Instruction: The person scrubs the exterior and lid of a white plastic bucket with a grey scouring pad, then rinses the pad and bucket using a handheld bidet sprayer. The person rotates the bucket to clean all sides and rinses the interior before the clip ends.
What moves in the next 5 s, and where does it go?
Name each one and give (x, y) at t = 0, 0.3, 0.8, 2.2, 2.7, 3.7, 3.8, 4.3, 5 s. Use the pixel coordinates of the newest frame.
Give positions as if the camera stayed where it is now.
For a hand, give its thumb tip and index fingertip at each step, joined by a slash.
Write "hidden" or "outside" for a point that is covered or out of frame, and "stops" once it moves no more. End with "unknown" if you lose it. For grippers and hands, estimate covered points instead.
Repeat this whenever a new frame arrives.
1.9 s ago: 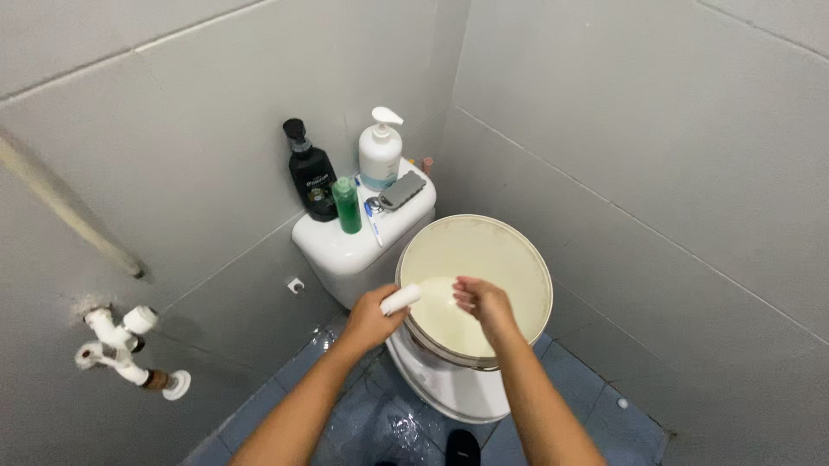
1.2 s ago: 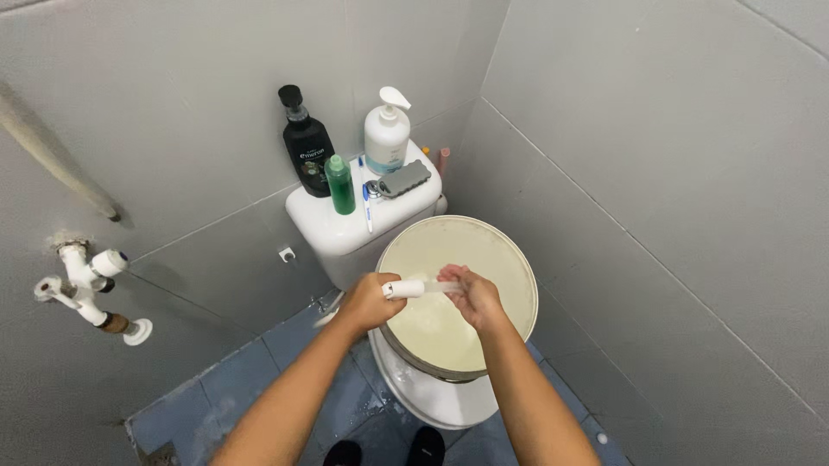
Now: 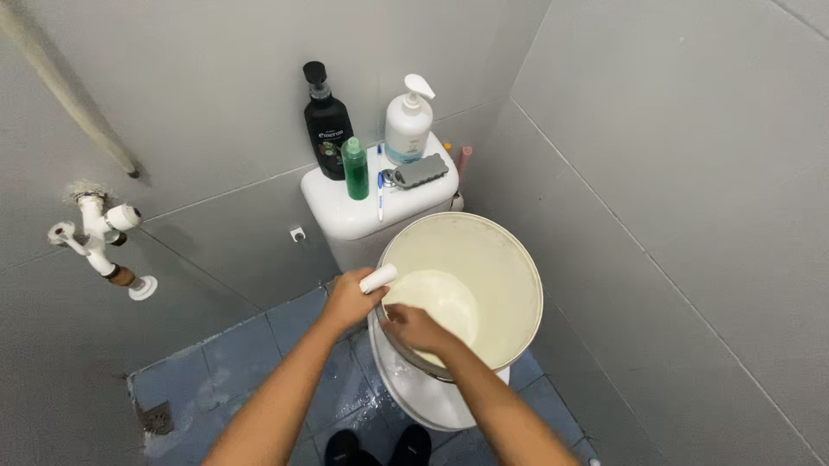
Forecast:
white plastic bucket with blue and red label: (459, 295) (459, 296) (439, 311) (469, 304) (483, 303) (479, 301) (474, 305) (484, 279) (471, 293)
white handheld bidet sprayer: (373, 281) (347, 292) (358, 290) (373, 305) (390, 299) (402, 296) (400, 298) (401, 305) (415, 300)
left hand: (386, 289)/(381, 280) (363, 298)/(357, 288) (372, 297)/(367, 290) (389, 308)/(379, 301) (403, 301)/(396, 298) (414, 301)/(407, 294) (413, 301)/(406, 294) (415, 309)/(408, 303) (425, 302)/(419, 302)
right hand: (387, 319)/(390, 305) (390, 329)/(398, 334) (466, 275)/(473, 285) (536, 245)/(533, 254) (553, 238)/(543, 249) (549, 245)/(546, 253) (542, 242)/(542, 249) (453, 346)/(468, 337) (496, 314)/(504, 331)

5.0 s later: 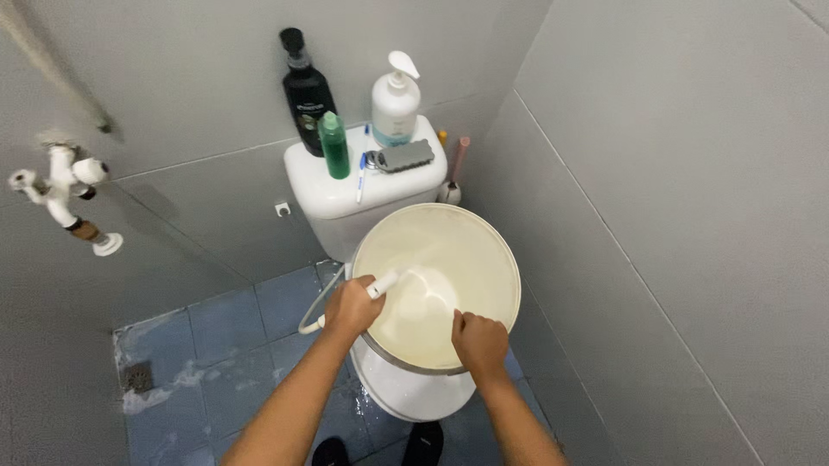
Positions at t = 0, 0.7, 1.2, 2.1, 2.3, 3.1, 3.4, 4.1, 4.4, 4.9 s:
white handheld bidet sprayer: (373, 290) (368, 300) (368, 301) (376, 291) (370, 281) (358, 241) (348, 242) (339, 244) stops
blue and white toothbrush: (361, 177) (361, 177) (361, 177) (361, 177) (361, 177) (363, 161) (360, 161) (412, 275) (401, 282) (422, 276)
left hand: (383, 293)/(378, 292) (375, 296)/(374, 298) (372, 299)/(371, 298) (383, 299)/(377, 292) (382, 290)/(374, 282) (368, 248)/(358, 237) (366, 246)/(352, 237) (353, 254)/(338, 237) (354, 258)/(339, 242) (352, 255)/(342, 245)
right hand: (457, 312)/(465, 331) (457, 313)/(464, 327) (458, 313)/(465, 328) (451, 319)/(458, 333) (440, 286)/(445, 292) (369, 189)/(372, 179) (370, 188)/(374, 171) (424, 281)/(426, 281) (413, 287)/(414, 289) (426, 284)/(435, 282)

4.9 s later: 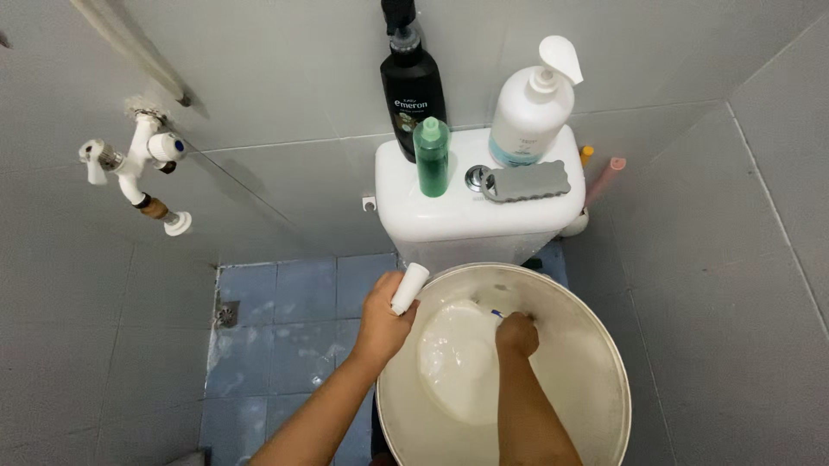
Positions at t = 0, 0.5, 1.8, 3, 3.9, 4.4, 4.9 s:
blue and white toothbrush: (501, 316) (508, 335) (466, 347) (468, 316) (464, 370) (462, 401) (449, 366)
right hand: (505, 319)/(516, 319) (503, 340)/(518, 345) (472, 348)/(477, 354) (464, 327)/(464, 322) (488, 307)/(494, 312) (468, 383)/(473, 392) (436, 373)/(440, 381)

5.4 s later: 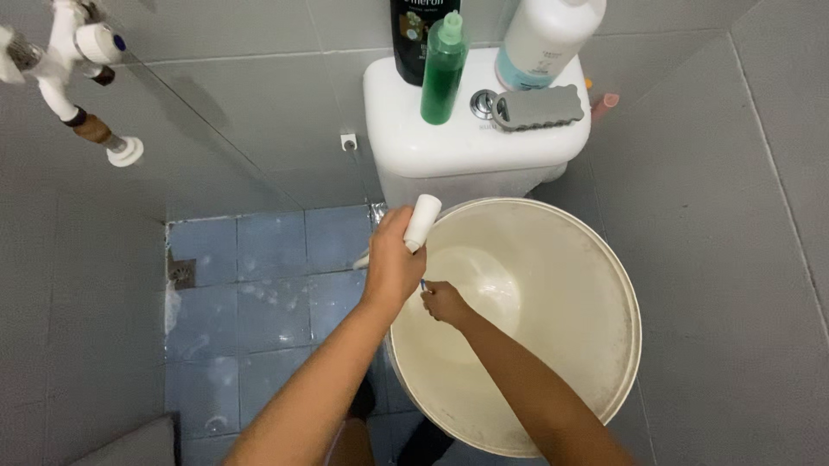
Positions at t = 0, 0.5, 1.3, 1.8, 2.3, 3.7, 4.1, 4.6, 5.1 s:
white plastic bucket with blue and red label: (512, 328) (512, 328) (512, 328) (512, 328) (512, 328) (512, 328) (486, 311) (549, 316) (724, 249)
white handheld bidet sprayer: (420, 227) (421, 226) (425, 225) (424, 229) (422, 232) (428, 223) (389, 220) (368, 288) (488, 339)
blue and white toothbrush: (425, 287) (441, 327) hidden hidden hidden (459, 133) stops
left hand: (417, 241)/(416, 221) (423, 239)/(416, 223) (428, 238)/(423, 219) (421, 239)/(424, 218) (419, 242)/(423, 223) (417, 236)/(424, 214) (410, 223)/(389, 219) (402, 287)/(379, 278) (525, 348)/(503, 333)
right hand: (420, 307)/(427, 316) (449, 320)/(453, 316) (454, 325)/(462, 317) (495, 295)/(500, 300) (486, 297)/(490, 299) (516, 226)/(514, 215) (395, 399)/(413, 377) (718, 344)/(697, 333) outside

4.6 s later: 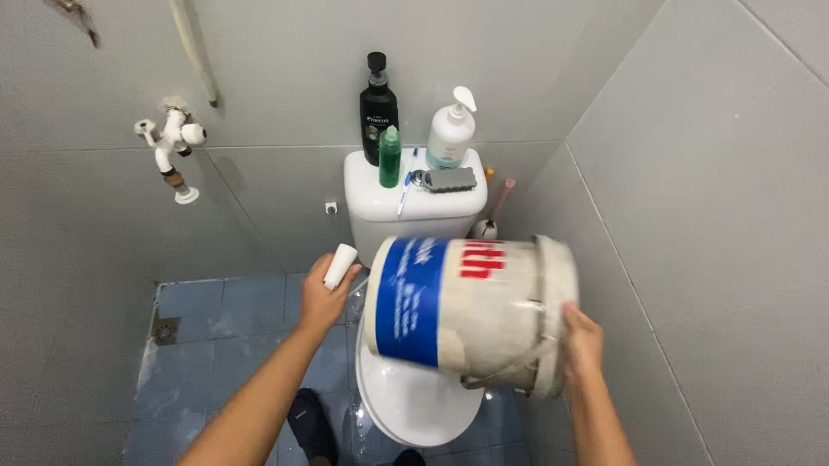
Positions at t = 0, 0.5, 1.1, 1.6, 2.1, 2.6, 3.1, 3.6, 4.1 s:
white plastic bucket with blue and red label: (469, 312) (559, 250) (564, 241) (508, 342) (484, 316) (500, 320) (500, 321) (500, 320) (470, 313)
white handheld bidet sprayer: (338, 269) (409, 286) (370, 291) (360, 318) (350, 339) (329, 323) (329, 317) (360, 309) (375, 304)
left hand: (359, 266)/(345, 265) (431, 289)/(419, 283) (393, 293)/(381, 292) (375, 320)/(370, 313) (349, 344)/(353, 342) (329, 326)/(331, 326) (326, 322)/(330, 323) (363, 318)/(366, 311) (380, 312)/(378, 305)
right hand: (565, 307)/(562, 311) (683, 351)/(665, 325) (693, 342)/(674, 315) (476, 379)/(492, 361) (445, 386)/(450, 373) (449, 378)/(455, 365) (447, 380)/(450, 363) (445, 379)/(449, 363) (428, 390)/(421, 370)

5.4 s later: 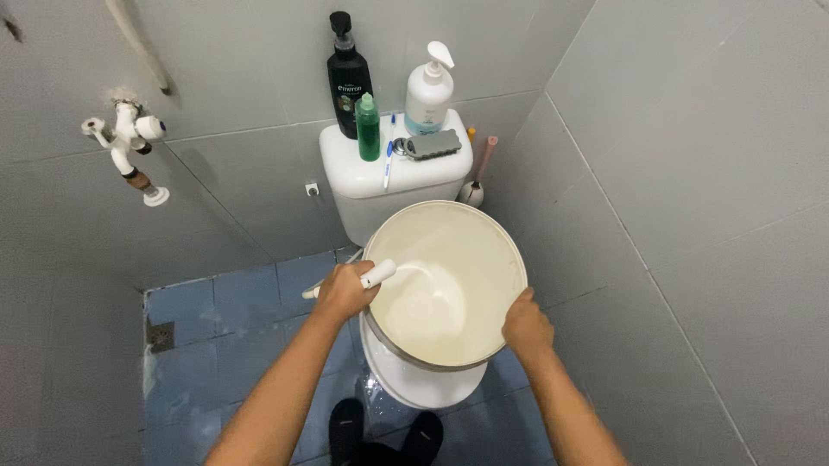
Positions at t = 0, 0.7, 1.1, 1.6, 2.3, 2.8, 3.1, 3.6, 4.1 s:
white plastic bucket with blue and red label: (444, 286) (448, 294) (444, 287) (444, 291) (442, 297) (430, 298) (438, 298) (436, 292) (446, 273)
right hand: (515, 315)/(532, 290) (513, 341)/(533, 323) (508, 317)/(540, 285) (508, 340)/(533, 305) (510, 340)/(527, 328) (497, 308)/(531, 285) (517, 316)/(527, 300) (507, 335)/(515, 333) (496, 304)/(497, 293)

